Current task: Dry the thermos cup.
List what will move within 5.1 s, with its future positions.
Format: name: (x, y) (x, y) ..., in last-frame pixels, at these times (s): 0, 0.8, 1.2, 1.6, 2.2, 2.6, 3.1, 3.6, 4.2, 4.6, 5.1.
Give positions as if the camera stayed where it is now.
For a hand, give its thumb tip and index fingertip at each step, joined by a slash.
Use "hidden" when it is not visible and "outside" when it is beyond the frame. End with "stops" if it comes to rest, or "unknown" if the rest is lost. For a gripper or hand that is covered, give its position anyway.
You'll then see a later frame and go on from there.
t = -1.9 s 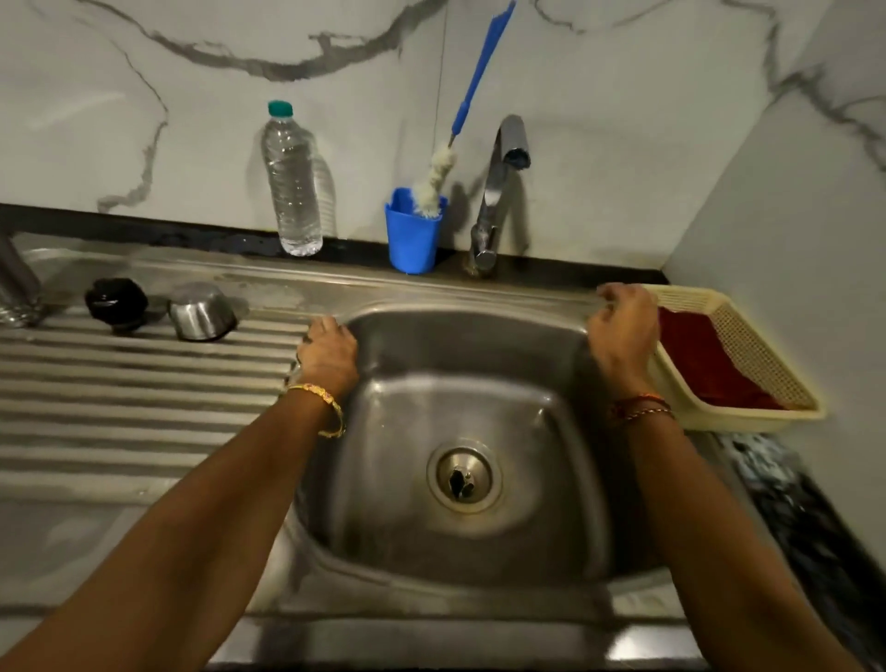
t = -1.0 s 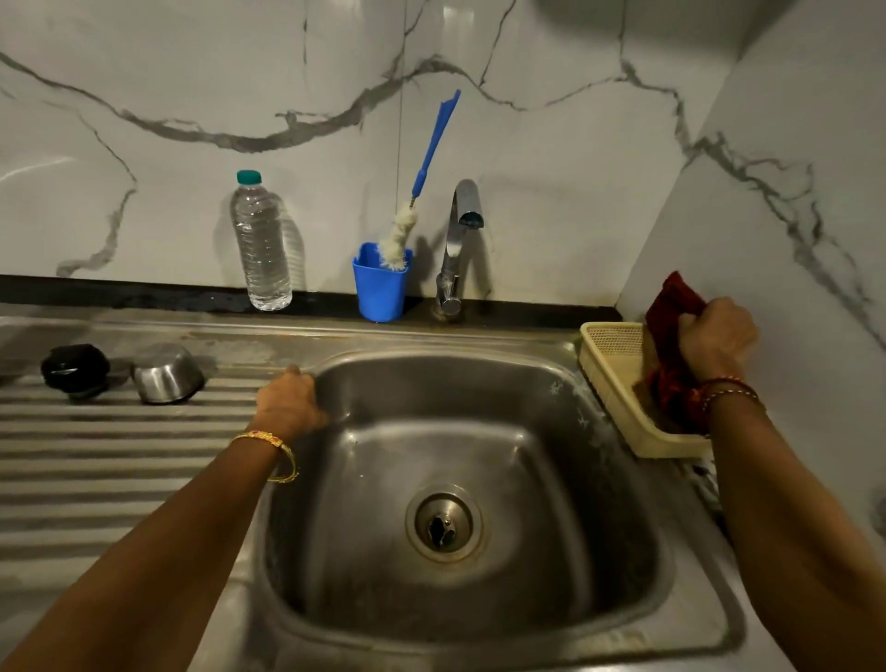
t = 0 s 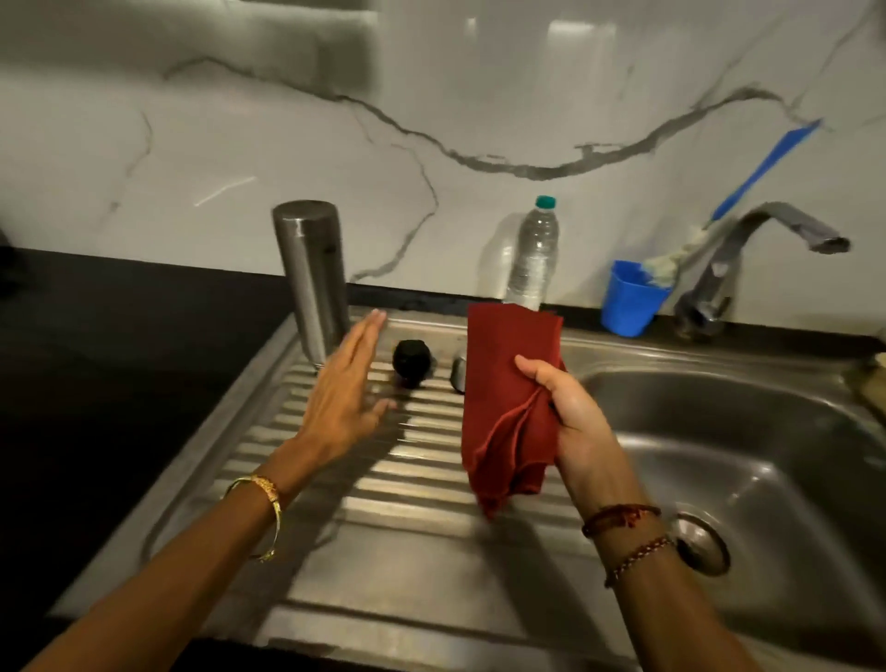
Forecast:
red cloth: (509, 399) (336, 263) (376, 304) (470, 431) (409, 467) (314, 515) (343, 539) (266, 482) (311, 563) (276, 529) (260, 513)
steel thermos flask: (313, 280) (319, 277) (391, 260) (457, 336) (368, 454) (342, 442) (348, 450) (314, 437) (311, 463) (263, 481) (256, 482)
left hand: (392, 396)/(378, 308) (343, 350)/(317, 284) (332, 339)/(315, 262) (340, 285)/(325, 261) (388, 324)/(377, 317) (392, 336)/(375, 336) (387, 319)/(367, 315) (346, 315)/(344, 327) (321, 348)/(318, 352) (283, 405)/(311, 352) (276, 454)/(258, 336)
right hand: (506, 361)/(496, 362) (356, 245)/(351, 248) (454, 210)/(435, 233) (571, 363)/(543, 351) (451, 394)/(435, 385) (396, 389)/(374, 402) (426, 425)/(396, 441) (382, 376)/(345, 396) (407, 436)/(374, 465) (408, 405)/(358, 414) (370, 373)/(369, 361)

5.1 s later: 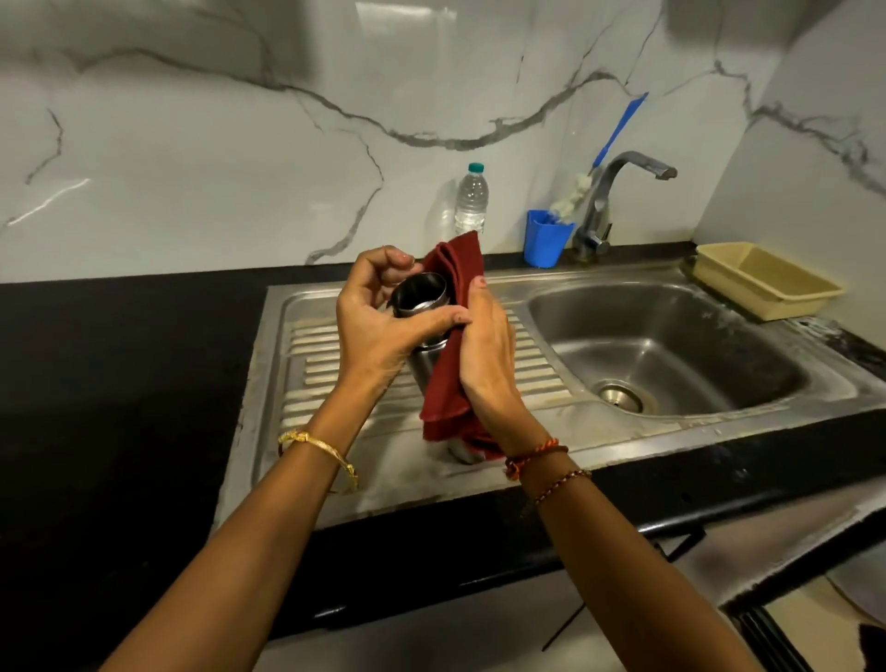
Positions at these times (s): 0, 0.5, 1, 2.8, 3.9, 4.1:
red cloth: (447, 367) (454, 369) (442, 382) (476, 391) (467, 426) (475, 442)
steel thermos flask: (428, 358) (425, 332) (430, 341) (480, 331) (462, 358) (452, 381)
left hand: (473, 312)/(413, 259) (461, 278)/(422, 269) (452, 292)/(416, 266) (501, 240)/(476, 263) (480, 274)/(437, 249) (465, 313)/(439, 259)
right hand: (476, 277)/(447, 283) (453, 274)/(427, 287) (480, 290)/(450, 303) (513, 323)/(499, 322) (488, 312)/(451, 333) (498, 346)/(465, 369)

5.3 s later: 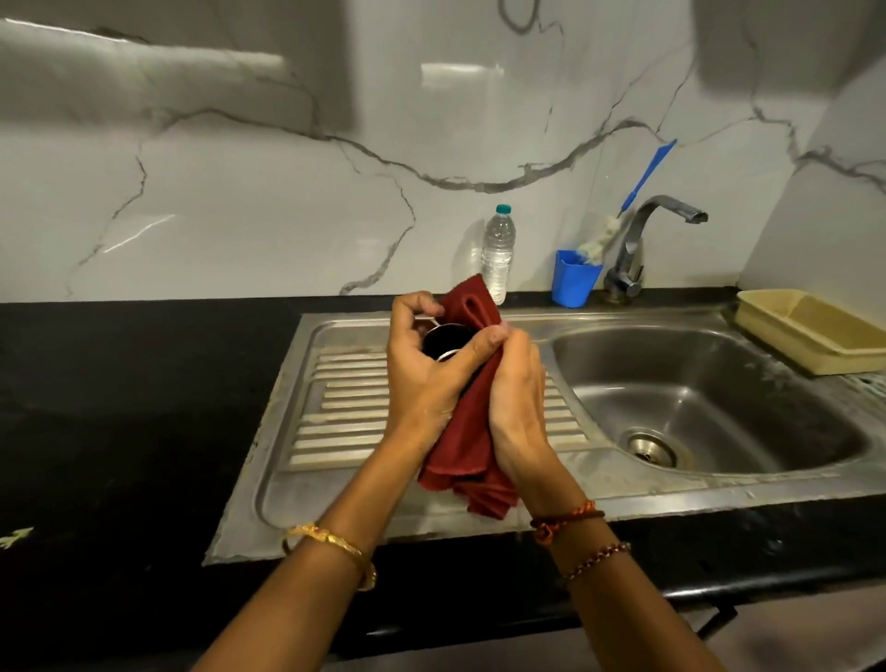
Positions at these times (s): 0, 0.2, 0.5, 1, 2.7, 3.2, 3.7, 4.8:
red cloth: (468, 423) (490, 475) (467, 440) (469, 455) hidden hidden (556, 452) (589, 423)
steel thermos flask: (450, 358) (468, 403) (451, 380) (437, 400) (507, 345) (481, 339) (478, 374) (473, 391)
left hand: (506, 341)/(448, 315) (482, 334)/(434, 308) (499, 326)/(433, 313) (459, 357)/(416, 316) (404, 270)/(367, 281) (404, 253)/(357, 252) (438, 264)/(391, 243) (485, 285)/(441, 267)
right hand: (501, 316)/(470, 336) (515, 377)/(483, 396) (498, 343)/(471, 363) (477, 358)/(455, 382) unknown

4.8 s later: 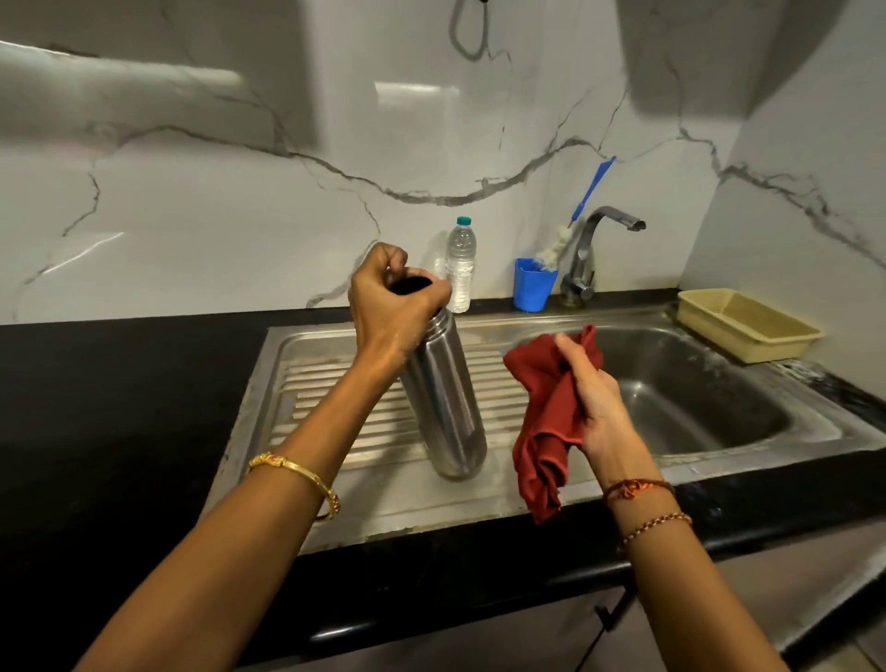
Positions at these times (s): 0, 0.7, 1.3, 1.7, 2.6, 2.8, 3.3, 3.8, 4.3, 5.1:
red cloth: (550, 413) (512, 392) (482, 421) (444, 411) (437, 415) (449, 412) (438, 416) (444, 424) (467, 420) (458, 398)
steel thermos flask: (442, 385) (431, 399) (428, 394) (414, 396) (409, 387) (415, 395) (417, 384) (424, 382) (431, 385) (434, 393)
left hand: (448, 288)/(408, 273) (441, 308)/(425, 289) (438, 310)/(439, 296) (430, 312)/(435, 285) (448, 290)/(442, 313) (459, 308)/(431, 299) (413, 295)/(427, 292) (415, 291)/(425, 300) (458, 309)/(446, 291) (460, 279)/(455, 291)
right hand: (553, 340)/(546, 355) (512, 357)/(501, 338) (465, 364)/(451, 294) (445, 379)/(442, 296) (430, 323)/(425, 332) (437, 326)/(419, 338) (430, 336)/(426, 325) (434, 345)/(438, 327) (467, 327)/(447, 328) (465, 296)/(444, 305)

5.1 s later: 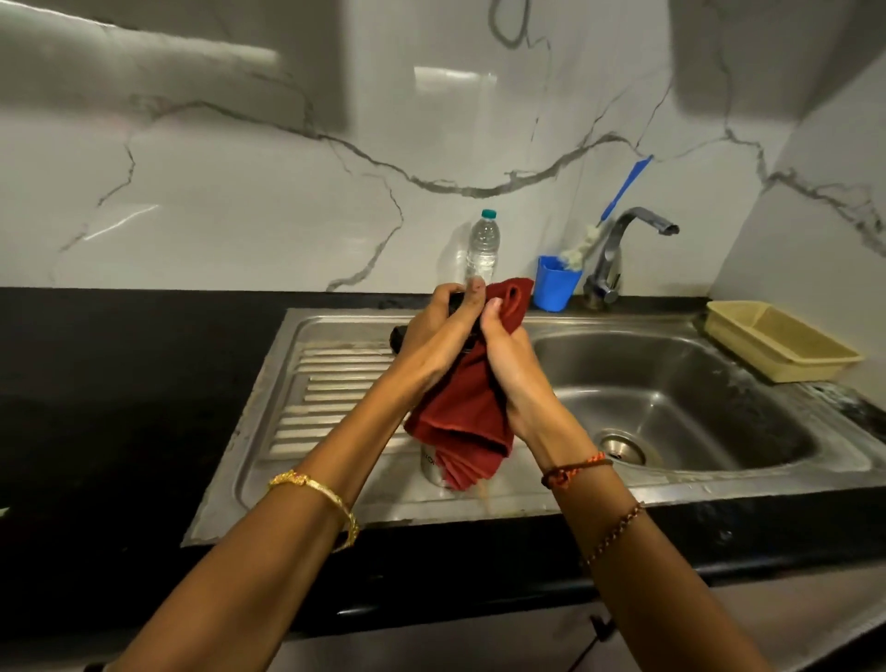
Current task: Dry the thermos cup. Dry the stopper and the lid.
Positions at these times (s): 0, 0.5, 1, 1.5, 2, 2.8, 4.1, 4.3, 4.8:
red cloth: (467, 395) (522, 404) (468, 459) (485, 440) (524, 422) (398, 348) (449, 341) (471, 353) (569, 323)
steel thermos flask: (443, 388) (442, 370) (424, 333) (446, 319) (476, 302) (317, 317) (304, 323) stops
black thermos stopper: (399, 338) (399, 338) (399, 338) (399, 338) (399, 338) (399, 338) (399, 338) (408, 338) (549, 289)
left hand: (478, 275)/(473, 286) (438, 256)/(417, 264) (355, 228)/(341, 231) (377, 227)/(374, 230) (433, 215)/(428, 217) (331, 216)/(311, 216) (409, 322)/(399, 288) (423, 352)/(399, 323) (557, 319)/(543, 275)
right hand: (482, 292)/(460, 300) (583, 330)/(537, 337) (528, 366)/(482, 377) (537, 356)/(502, 362) (558, 342)/(530, 362) (397, 317)/(394, 301) (460, 319)/(461, 306) (479, 333)/(480, 321) (576, 269)/(557, 275)

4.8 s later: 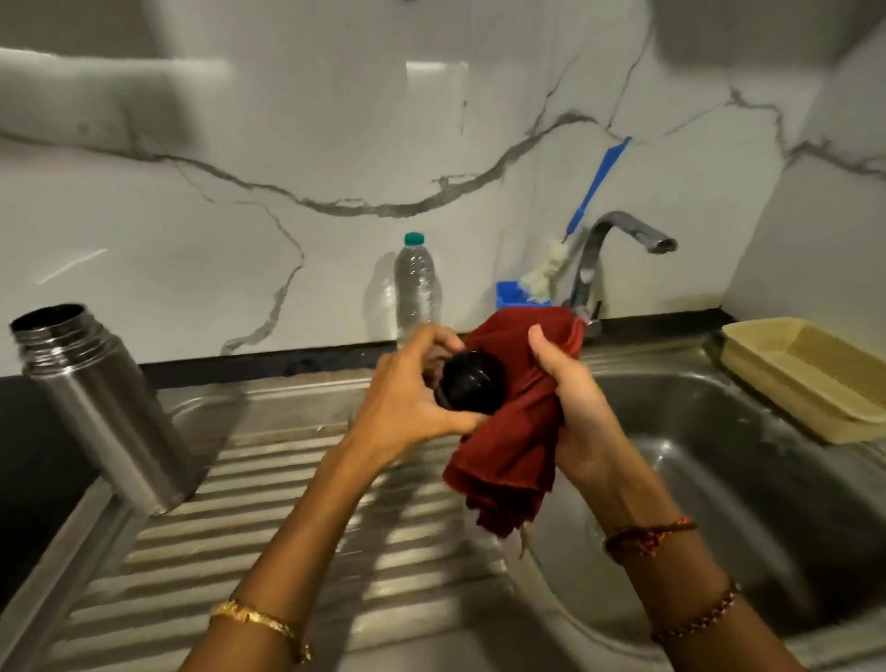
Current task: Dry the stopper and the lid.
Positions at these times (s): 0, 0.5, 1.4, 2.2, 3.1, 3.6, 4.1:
red cloth: (515, 423) (606, 444) (626, 438) (687, 447) (620, 449) (658, 455) (688, 455)
black thermos stopper: (471, 381) (608, 386) (612, 379) (654, 396) (611, 361) (628, 384) (641, 377)
left hand: (491, 424)/(465, 351) (592, 410)/(582, 372) (617, 392)/(610, 348) (663, 422)/(642, 364) (603, 360)/(600, 334) (630, 391)/(636, 362) (648, 387)/(642, 348)
right hand: (520, 332)/(492, 342) (661, 344)/(598, 363) (628, 374)/(614, 339) (597, 352)/(599, 363) (618, 332)/(603, 343) (615, 342)/(605, 355) (616, 335)/(624, 350)

